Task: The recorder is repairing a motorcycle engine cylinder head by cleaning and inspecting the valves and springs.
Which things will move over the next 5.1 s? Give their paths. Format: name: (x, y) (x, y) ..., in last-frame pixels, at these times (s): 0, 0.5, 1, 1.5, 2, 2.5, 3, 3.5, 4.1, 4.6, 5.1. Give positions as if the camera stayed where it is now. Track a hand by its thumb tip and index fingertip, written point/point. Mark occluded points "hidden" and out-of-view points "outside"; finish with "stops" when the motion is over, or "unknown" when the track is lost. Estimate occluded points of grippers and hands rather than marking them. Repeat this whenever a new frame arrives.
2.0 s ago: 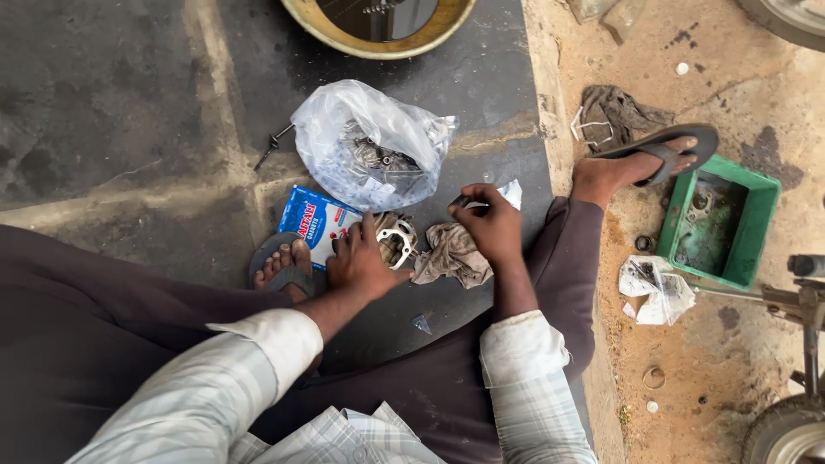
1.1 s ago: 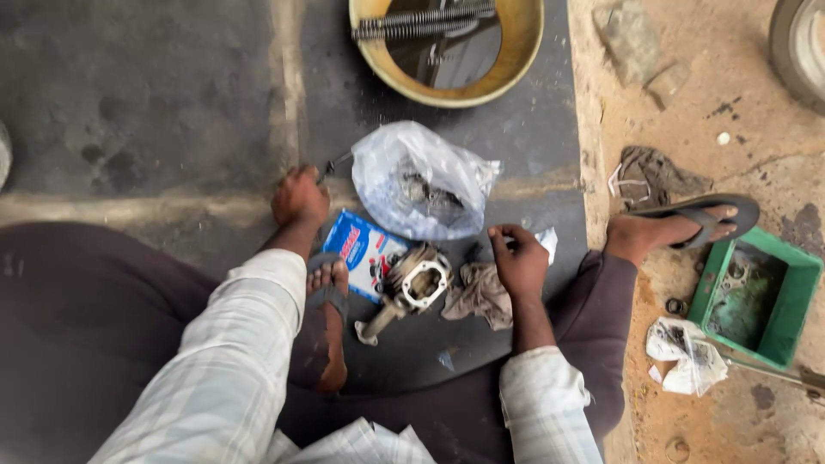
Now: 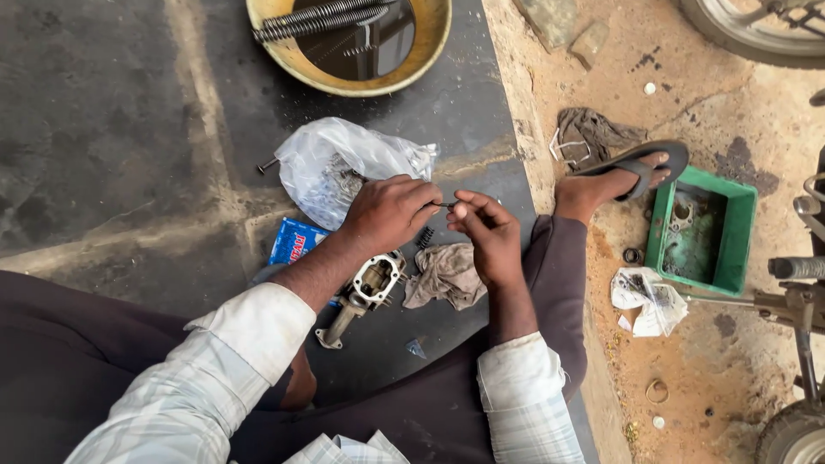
beige cleaning rag: (445, 275) (464, 276) (482, 221) (458, 252) (439, 287) (440, 219) (485, 213) (467, 213) (464, 212) (517, 195) (449, 218)
thin steel engine valve: (445, 204) (488, 198) (487, 200) (487, 202) (486, 204) hidden hidden hidden hidden hidden hidden
thin steel engine valve: (268, 165) (268, 165) (268, 165) (268, 165) (268, 165) (268, 165) (268, 162) hidden hidden (456, 193) hidden
left hand: (435, 207)/(430, 198) (439, 282)/(446, 267) (481, 238)/(477, 204) (469, 232)/(474, 238) (459, 281)/(439, 268) (429, 183)/(429, 201) (273, 173)/(261, 162) (383, 144)/(385, 130) (443, 201)/(452, 207) (441, 192)/(441, 174) (451, 201)/(442, 197)
right hand: (460, 211)/(459, 195) (503, 205)/(507, 194) (495, 216)/(490, 214) (487, 223)/(485, 217) (515, 201)/(513, 189) (451, 218)/(448, 198) (502, 209)/(489, 201) (482, 209)/(469, 193) (468, 205)/(460, 192) (529, 188)/(526, 171) (450, 219)/(457, 185)

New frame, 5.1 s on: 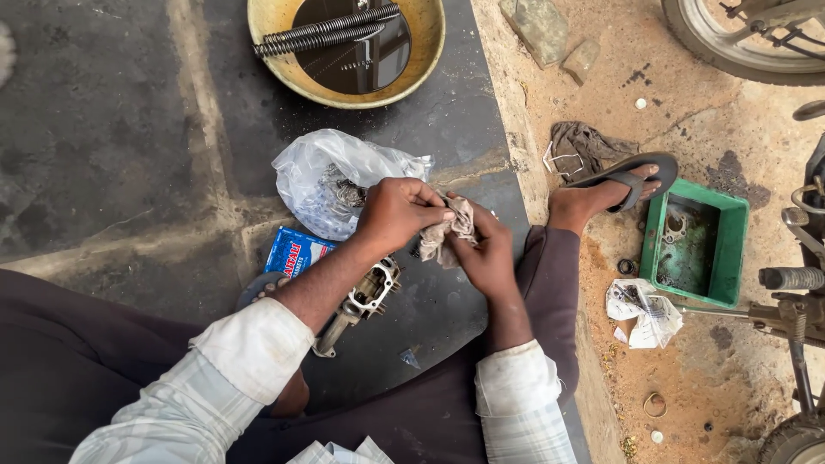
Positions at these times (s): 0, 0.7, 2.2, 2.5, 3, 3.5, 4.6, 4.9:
beige cleaning rag: (446, 231) (436, 230) (466, 227) (461, 244) (459, 252) (463, 247) (432, 262) (432, 262)
thin steel engine valve: hidden hidden hidden hidden hidden hidden (475, 231) (495, 211)
thin steel engine valve: hidden hidden hidden (436, 225) (445, 224) (450, 224) (451, 205) (443, 197)
left hand: (448, 214)/(439, 210) (435, 200)/(433, 192) (438, 223)/(439, 217) (435, 234)/(438, 229) (432, 228)/(439, 223) (437, 227)/(444, 221) (442, 217)/(455, 224) (437, 209)/(446, 217)
right hand: (448, 231)/(454, 199) (446, 234)/(450, 212) (467, 216)/(465, 203) (453, 244)/(450, 216) (470, 227)/(462, 212) (475, 221)/(468, 211) (477, 237)/(468, 229) (503, 215)/(497, 194)

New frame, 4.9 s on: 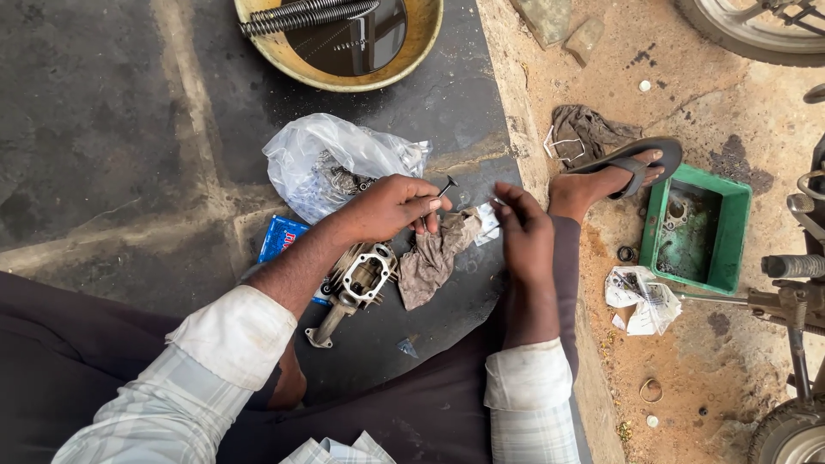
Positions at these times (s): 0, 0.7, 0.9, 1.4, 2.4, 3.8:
finned metal cylinder head with intake pipe: (362, 273) (362, 273) (372, 261) (383, 260) (389, 222) (390, 227)
thin steel engine valve: (498, 202) (455, 204) (457, 206) (477, 202) (441, 228) (401, 233)
left hand: (438, 200)/(447, 208) (408, 202)/(384, 221) (384, 267)/(344, 230) (386, 268)/(359, 225) (340, 197)/(374, 197) (344, 197)/(385, 207)
right hand: (506, 207)/(500, 185) (468, 203)/(470, 186) (469, 201)/(474, 188) (497, 198)/(500, 186) (457, 226)/(470, 221) (406, 251)/(418, 235)

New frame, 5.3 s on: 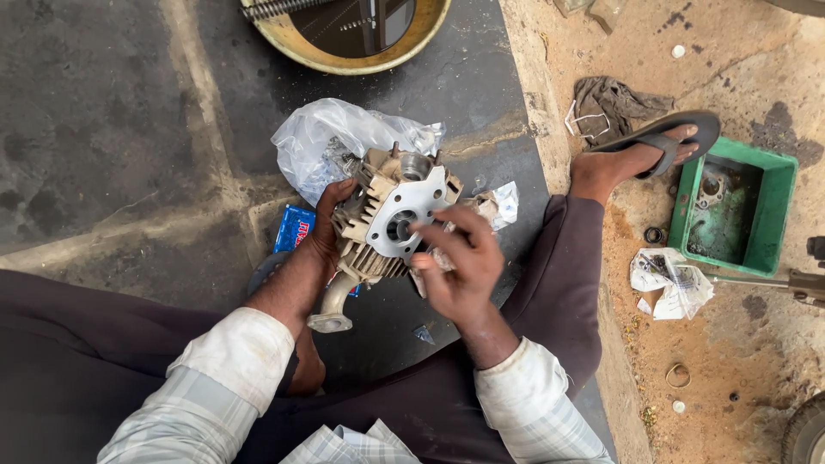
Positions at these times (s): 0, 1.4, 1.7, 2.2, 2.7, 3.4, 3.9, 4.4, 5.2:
finned metal cylinder head with intake pipe: (393, 215) (415, 198) (407, 183) (431, 162) (446, 173) (446, 172) (440, 171) (402, 182) (402, 196)
thin steel engine valve: (404, 228) hidden hidden hidden hidden hidden hidden hidden (439, 206)
left hand: (349, 181)/(393, 184) (389, 191)/(408, 149) (377, 178)/(405, 152) (427, 163)/(398, 127) (431, 157)/(419, 132) (427, 161)/(413, 128) (423, 155)/(410, 130) (371, 166)/(399, 167) (355, 172)/(402, 175)
right hand: (410, 257)/(420, 227) (448, 228)/(449, 218) (461, 209)/(451, 191) (452, 204)/(451, 191) (488, 193)/(454, 180) (485, 193)/(458, 179) (468, 192)/(451, 188) (481, 199)/(476, 190) (469, 231)/(469, 218)

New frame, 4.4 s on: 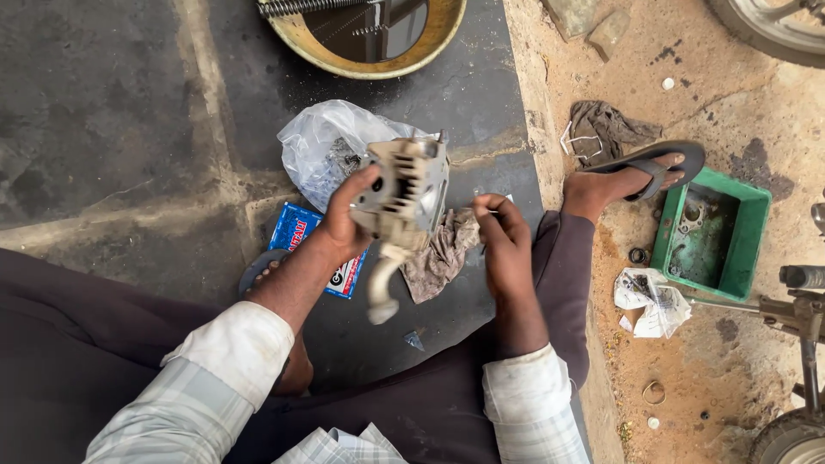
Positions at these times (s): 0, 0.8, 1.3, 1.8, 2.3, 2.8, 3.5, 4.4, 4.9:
finned metal cylinder head with intake pipe: (405, 191) (404, 204) (408, 205) (404, 206) (407, 209) (412, 227) (405, 204) (472, 168) (462, 168)
thin steel engine valve: hidden (443, 217) (425, 216) (424, 225) (428, 225) (424, 233) hidden hidden hidden
left hand: (376, 174)/(402, 176) (359, 179)/(404, 184) (365, 175)/(414, 188) (367, 168)/(407, 183) (375, 177)/(410, 194) (379, 186)/(418, 204) (361, 169)/(406, 175) (461, 204)/(436, 115) (455, 214)/(418, 124)
right hand: (480, 211)/(476, 202) (471, 242)/(473, 230) (440, 235)/(438, 225) (437, 243)/(433, 238) (429, 227)/(462, 198) (428, 230)/(457, 189) (427, 229)/(442, 216) (504, 211)/(477, 188) (491, 211)/(465, 190)

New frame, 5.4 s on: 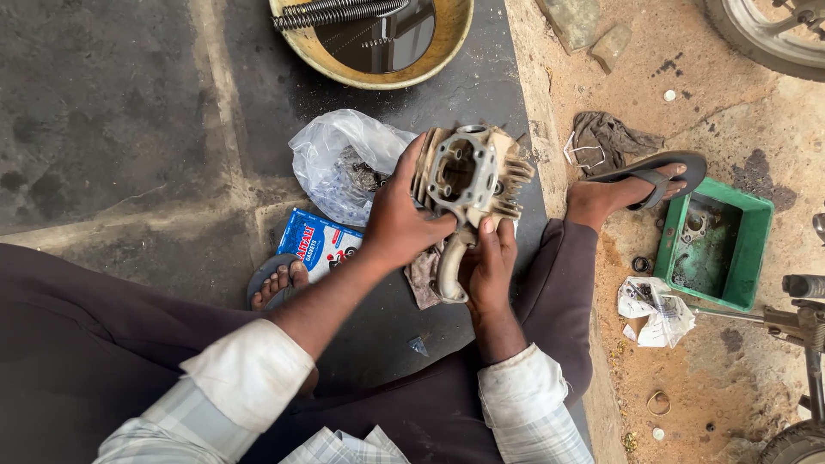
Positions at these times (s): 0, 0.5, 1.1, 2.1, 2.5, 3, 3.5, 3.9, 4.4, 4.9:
finned metal cylinder head with intake pipe: (469, 177) (403, 197) (402, 209) (443, 195) (448, 194) (432, 199) (416, 228) (406, 241) (404, 238) (451, 210)
left hand: (447, 213)/(414, 130) (329, 165)/(398, 157) (330, 166)/(395, 165) (428, 199)/(420, 158) (425, 184)/(431, 159) (411, 195)/(411, 185) (339, 159)/(403, 174) (316, 151)/(362, 211) (323, 153)/(377, 198) (419, 157)/(435, 178)
right hand: (486, 224)/(481, 212) (392, 265)/(458, 207) (383, 283)/(427, 234) (472, 228)/(477, 196) (473, 225)/(485, 194) (445, 232)/(467, 195) (405, 266)/(427, 240) (398, 283)/(426, 249) (386, 281)/(415, 241) (500, 210)/(466, 196)

